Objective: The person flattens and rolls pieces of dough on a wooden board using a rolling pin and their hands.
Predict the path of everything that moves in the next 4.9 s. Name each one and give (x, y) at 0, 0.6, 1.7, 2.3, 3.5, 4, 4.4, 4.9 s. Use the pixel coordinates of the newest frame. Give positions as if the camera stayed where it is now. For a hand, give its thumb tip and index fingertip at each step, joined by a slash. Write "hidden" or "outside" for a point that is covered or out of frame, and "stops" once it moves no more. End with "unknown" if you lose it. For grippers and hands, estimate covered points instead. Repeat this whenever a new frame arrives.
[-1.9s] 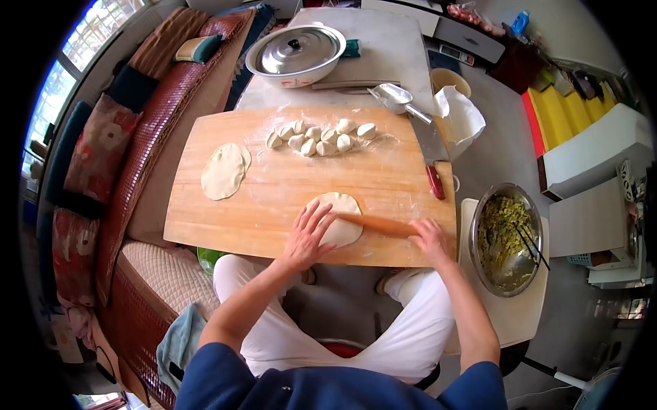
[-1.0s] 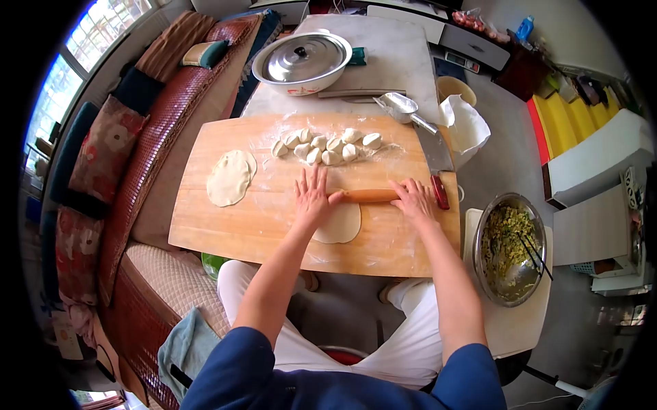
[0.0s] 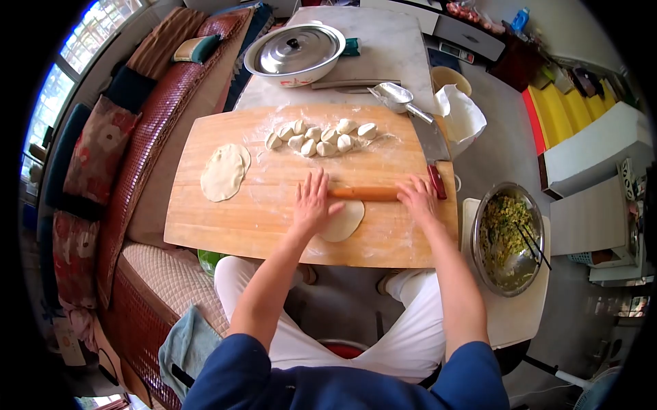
wooden rolling pin: (364, 194) (374, 178) (374, 227) (365, 230) (387, 195) (359, 198) (369, 203) (362, 233)
left hand: (341, 207)/(324, 173) (339, 187)/(315, 164) (338, 237)/(328, 205) (328, 255)/(326, 222) (344, 231)/(348, 197) (334, 208)/(318, 176) (336, 200)/(316, 173) (327, 246)/(323, 216)
right hand: (399, 197)/(399, 181) (400, 199)/(403, 183) (411, 235)/(413, 221) (402, 233)/(403, 221) (417, 221)/(421, 207) (394, 200)/(390, 187) (400, 215)/(404, 203) (396, 245)/(397, 230)

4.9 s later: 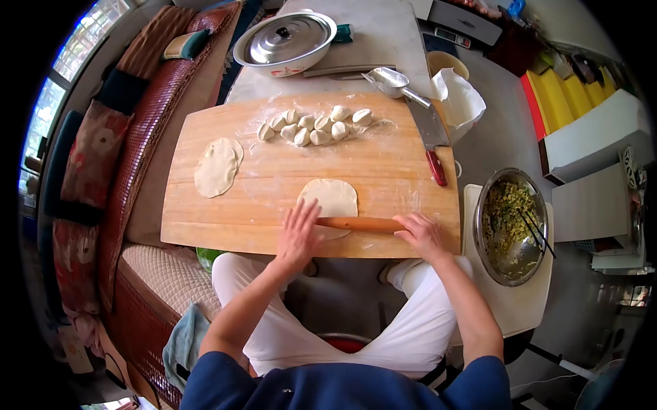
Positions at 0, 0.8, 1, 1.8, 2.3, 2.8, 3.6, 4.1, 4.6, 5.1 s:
wooden rolling pin: (360, 223) (409, 170) (400, 179) (364, 230) (348, 238) (355, 183) (388, 194) (363, 183) (369, 209) (356, 235)
flat round dough wrapper: (327, 208) (332, 202) (340, 203) (335, 204) (335, 204) (335, 204) (333, 212) (331, 210) (334, 208) (333, 204)
left hand: (324, 238)/(318, 207) (346, 207)/(331, 179) (346, 218)/(346, 181) (325, 252)/(315, 215) (313, 260)/(309, 226) (329, 189)/(313, 161) (338, 230)/(336, 191) (335, 187)/(322, 154) (324, 211)/(315, 185) (330, 265)/(319, 230)
right hand: (396, 235)/(396, 219) (426, 208)/(433, 198) (427, 208)/(433, 196) (407, 233)/(402, 217) (387, 244)/(377, 230) (385, 186)/(385, 166) (420, 223)/(425, 206) (390, 195)/(396, 179) (401, 225)/(404, 208) (392, 236)/(388, 219)

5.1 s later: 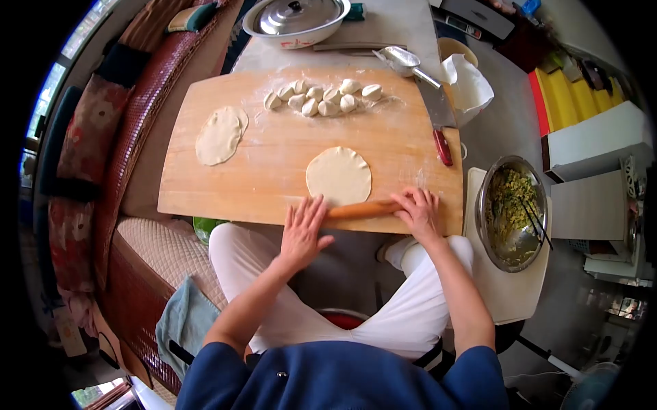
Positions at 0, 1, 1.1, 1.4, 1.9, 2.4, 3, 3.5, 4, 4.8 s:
wooden rolling pin: (360, 210) (407, 163) (395, 178) (366, 177) (366, 158) (393, 165) (370, 156) (379, 180) (364, 183) (382, 178)
flat round dough wrapper: (339, 177) (352, 188) (340, 193) (337, 189) (337, 189) (339, 189) (334, 183) stops
left hand: (333, 239)/(324, 203) (355, 206)/(364, 175) (328, 214)/(345, 185) (341, 212)/(330, 173) (345, 159)/(328, 129) (345, 216)/(357, 184) (341, 157)/(321, 129) (334, 200)/(332, 163) (344, 222)/(331, 182) (333, 185)/(314, 159)
right hand: (397, 214)/(394, 196) (427, 196)/(433, 180) (421, 202)/(423, 184) (398, 177)/(395, 161) (395, 165)/(397, 146) (417, 190)/(421, 174) (400, 167)/(401, 149) (414, 197)/(415, 181) (395, 182)/(390, 169) (418, 192)/(420, 178)

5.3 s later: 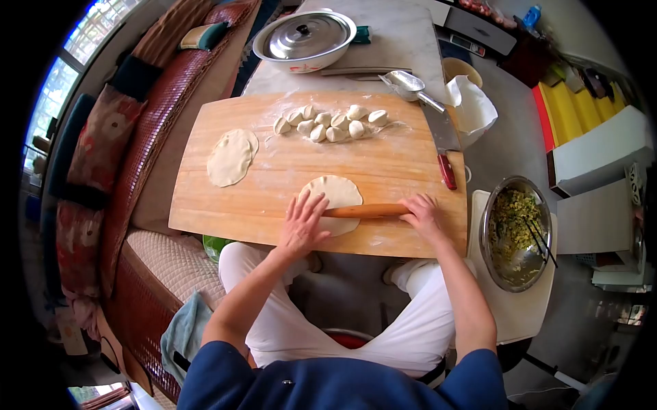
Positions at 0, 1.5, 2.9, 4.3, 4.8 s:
wooden rolling pin: (366, 211) (425, 163) stops
flat round dough wrapper: (331, 206) (376, 179) (398, 198) (232, 158) (232, 158)
left hand: (329, 233)/(324, 200) (401, 187)/(398, 185) (393, 179)/(388, 173) (341, 143)/(339, 125) (384, 131)/(392, 124)
right hand: (401, 218)/(400, 202) (438, 200)/(445, 194) stops

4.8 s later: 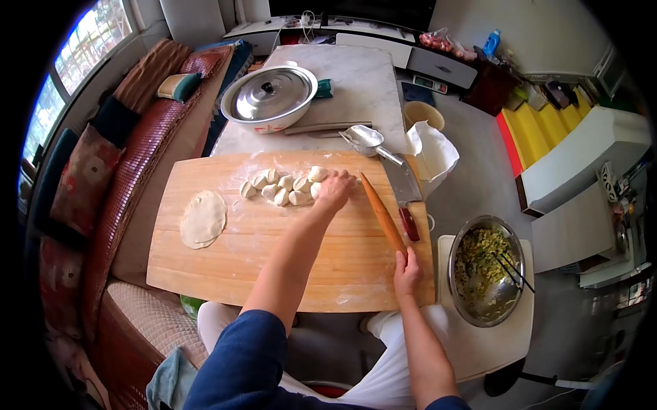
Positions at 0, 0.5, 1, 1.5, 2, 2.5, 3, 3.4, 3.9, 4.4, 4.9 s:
wooden rolling pin: (384, 215) (381, 218) (375, 245) stops
small lump of dough: (344, 179) (302, 259) stops
metal flour scoop: (365, 139) (365, 139) (365, 139) (363, 139) (443, 138) (423, 168) (423, 167) (423, 167) (433, 164) (443, 153) (386, 184)
left hand: (345, 190)/(353, 183) (314, 270)/(302, 255) (350, 233)/(355, 215) stops
right hand: (398, 251)/(407, 246) (397, 253)/(405, 248) (395, 248)/(401, 241) (386, 153)/(384, 154) (462, 151)/(463, 153) (433, 168)/(432, 168) (427, 173)/(427, 176) (424, 174)/(426, 176) (442, 176)/(438, 179) (454, 188)/(452, 187) (413, 226)/(409, 220)

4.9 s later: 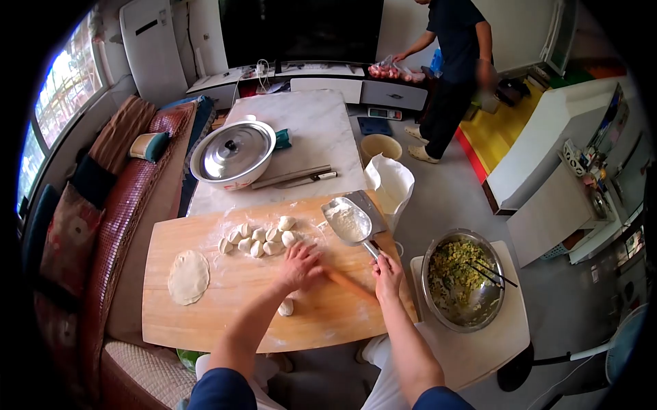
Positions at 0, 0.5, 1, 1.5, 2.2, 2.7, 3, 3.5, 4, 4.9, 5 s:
wooden rolling pin: (347, 283) (352, 276) (342, 258) (343, 258) (339, 261) stops
small lump of dough: (285, 306) (285, 306) (285, 306) (288, 286) (267, 285) (267, 287) (270, 289) (296, 281) (271, 288) (305, 298) (302, 297)
left hand: (321, 270)/(320, 252) (329, 231)/(332, 231) (273, 277)/(280, 272) (298, 289)/(292, 277) (284, 282)/(274, 266) (268, 271)/(257, 257) (269, 283)/(262, 278) (311, 281)/(306, 271) (290, 284)/(274, 266) (316, 287)/(307, 268) (299, 287)/(292, 272)
right hand: (380, 256)/(376, 250) (376, 251)/(375, 245) (361, 283)/(362, 269) (362, 282)/(359, 267) (360, 286)/(363, 271) stops

